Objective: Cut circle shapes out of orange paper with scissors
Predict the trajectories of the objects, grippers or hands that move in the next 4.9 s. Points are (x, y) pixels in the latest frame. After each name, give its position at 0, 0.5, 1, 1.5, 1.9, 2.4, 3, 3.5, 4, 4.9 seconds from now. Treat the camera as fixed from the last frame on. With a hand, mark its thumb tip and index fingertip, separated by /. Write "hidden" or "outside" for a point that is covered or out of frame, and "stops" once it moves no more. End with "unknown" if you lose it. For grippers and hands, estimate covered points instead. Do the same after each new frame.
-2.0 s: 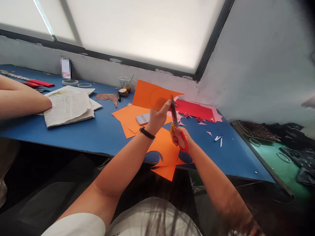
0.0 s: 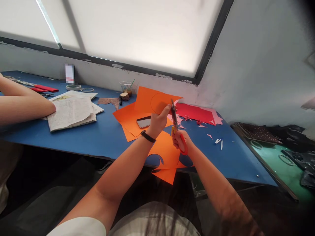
orange paper with drawn circle: (155, 101) (153, 98) (158, 98) (152, 98) stops
left hand: (170, 102)/(171, 109) (170, 101)/(171, 108) (170, 100)/(171, 108) (165, 98)/(167, 105) (167, 98)/(167, 105) stops

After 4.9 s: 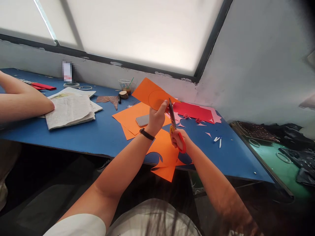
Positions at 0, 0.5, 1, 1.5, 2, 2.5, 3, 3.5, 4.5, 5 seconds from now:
left hand: (168, 96)/(165, 106) (168, 95)/(166, 105) (167, 95)/(167, 103) (168, 95)/(167, 104) (169, 96)/(166, 105) (170, 97)/(167, 104) (170, 97)/(167, 105) (172, 99)/(167, 107) stops

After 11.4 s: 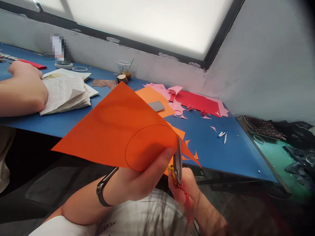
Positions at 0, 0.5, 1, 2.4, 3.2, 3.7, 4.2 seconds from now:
orange paper with drawn circle: (124, 130) (137, 119) (137, 118) (137, 114) (136, 120) stops
left hand: (168, 153)/(177, 155) (167, 146)/(182, 144) (165, 144)/(183, 140) (163, 145)/(178, 141) (168, 146)/(181, 146) (168, 148)/(179, 147) (166, 149)/(177, 148)

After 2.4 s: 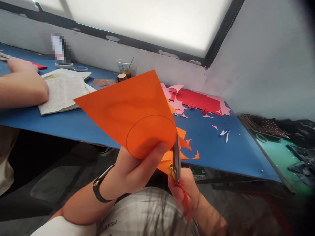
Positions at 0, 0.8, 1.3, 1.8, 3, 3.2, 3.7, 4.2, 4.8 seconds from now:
orange paper with drawn circle: (137, 113) (136, 119) (135, 119) (135, 119) (138, 118) (140, 119) (143, 119) stops
left hand: (164, 144)/(179, 140) (169, 145)/(182, 146) (169, 148)/(181, 147) (167, 148)/(178, 148) (167, 147)/(180, 145) (169, 147)/(183, 146) (166, 143)/(183, 142) (169, 146)/(184, 148) (166, 146)/(176, 143)
right hand: (166, 185)/(176, 189) (166, 196)/(175, 192) (162, 189)/(173, 192) (160, 189)/(172, 190) (169, 191)/(174, 190) (167, 193)/(173, 189) (163, 187)/(173, 189) (168, 192)/(174, 191) (168, 193)/(173, 190)

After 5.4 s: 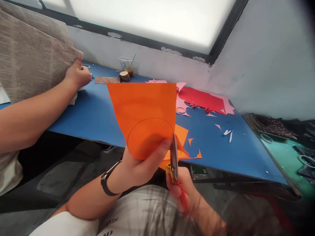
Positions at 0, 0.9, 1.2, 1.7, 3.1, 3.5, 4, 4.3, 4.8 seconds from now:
orange paper with drawn circle: (147, 117) (152, 116) (151, 116) (151, 115) (157, 117) stops
left hand: (172, 142)/(184, 145) (171, 139)/(181, 146) (169, 138)/(182, 142) (173, 143)/(184, 143) (170, 144)/(186, 146) (166, 139)/(186, 146) (177, 147)/(187, 147) stops
right hand: (171, 191)/(174, 188) (170, 190)/(174, 187) (166, 181)/(174, 185) (165, 186)/(175, 185) (162, 185)/(172, 185) (163, 185)/(173, 185) (171, 187)/(173, 187) stops

